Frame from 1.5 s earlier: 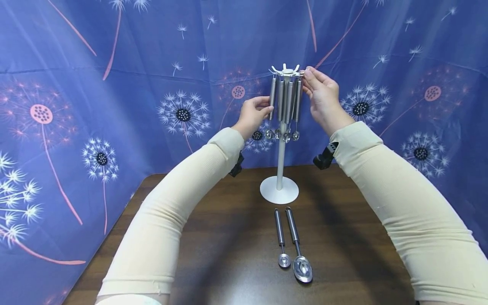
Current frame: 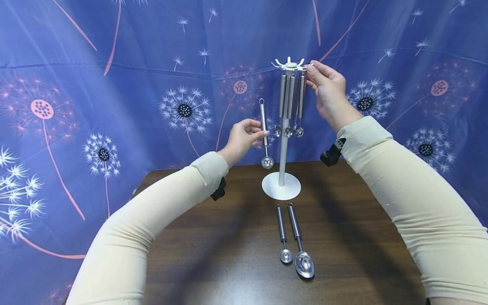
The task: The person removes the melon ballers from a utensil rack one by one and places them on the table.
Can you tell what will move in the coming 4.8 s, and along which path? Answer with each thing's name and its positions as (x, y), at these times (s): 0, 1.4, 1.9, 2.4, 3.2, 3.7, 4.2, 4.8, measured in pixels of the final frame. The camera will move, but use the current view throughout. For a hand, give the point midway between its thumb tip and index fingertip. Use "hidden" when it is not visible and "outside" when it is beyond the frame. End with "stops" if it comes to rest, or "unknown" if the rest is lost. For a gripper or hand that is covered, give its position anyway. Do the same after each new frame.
steel melon baller with round scoop: (265, 133) (260, 177) (258, 181) (259, 184) (256, 199) (264, 218) (268, 231) (271, 233)
left hand: (271, 129) (266, 173) (264, 177) (265, 180) (263, 195) (270, 213) (275, 227) (276, 230)

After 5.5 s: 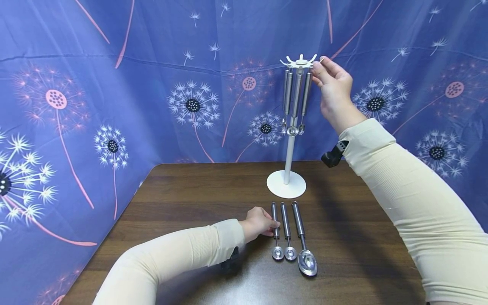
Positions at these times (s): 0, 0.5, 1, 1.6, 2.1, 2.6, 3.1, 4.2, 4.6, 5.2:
left hand: (281, 227) (278, 226) (268, 208) (268, 194) (268, 172) (269, 158) (276, 138) (286, 95) stops

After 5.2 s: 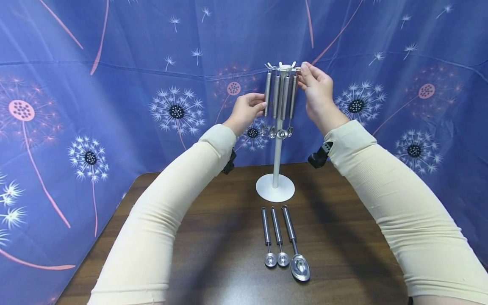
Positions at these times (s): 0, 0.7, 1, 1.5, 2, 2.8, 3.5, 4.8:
steel melon baller with small oval scoop: (266, 103) (255, 102) (246, 105) (241, 116) (240, 124) (238, 135) (238, 150) (246, 202)
left hand: (271, 98) (261, 99) (250, 102) (247, 114) (245, 121) (243, 134) (242, 148) (252, 199)

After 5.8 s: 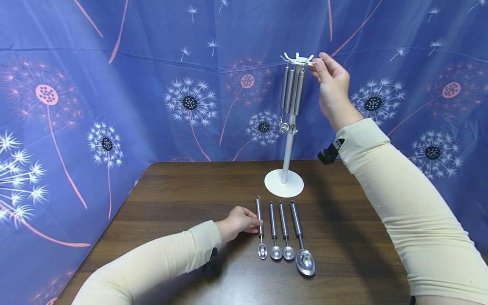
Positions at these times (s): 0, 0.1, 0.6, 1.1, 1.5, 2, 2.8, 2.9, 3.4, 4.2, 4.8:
left hand: (265, 224) (266, 225) (268, 227) (268, 228) (268, 227) (268, 230) (269, 229) (268, 230) (267, 230) (265, 193) (269, 165)

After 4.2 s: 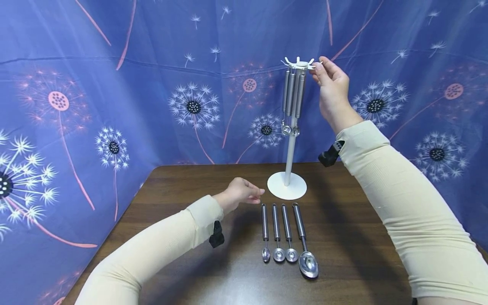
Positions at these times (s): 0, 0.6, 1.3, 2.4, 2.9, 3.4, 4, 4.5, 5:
steel melon baller with medium oval scoop: hidden (286, 101) (286, 101) (286, 101) (286, 101) (282, 96) (276, 114) (270, 150) (257, 179)
left hand: (267, 195) (271, 167) (276, 137) (287, 91) (293, 94) (290, 90) (283, 110) (278, 146) (264, 175)

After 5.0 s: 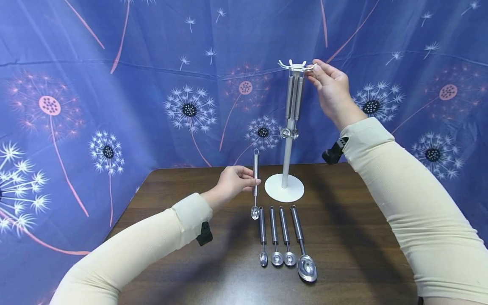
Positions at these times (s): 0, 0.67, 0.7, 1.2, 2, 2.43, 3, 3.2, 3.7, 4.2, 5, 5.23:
steel melon baller with medium oval scoop: (255, 184) (247, 209) (246, 210) (247, 226) (250, 234) stops
left hand: (263, 180) (252, 204) (252, 205) (253, 221) (255, 230) stops

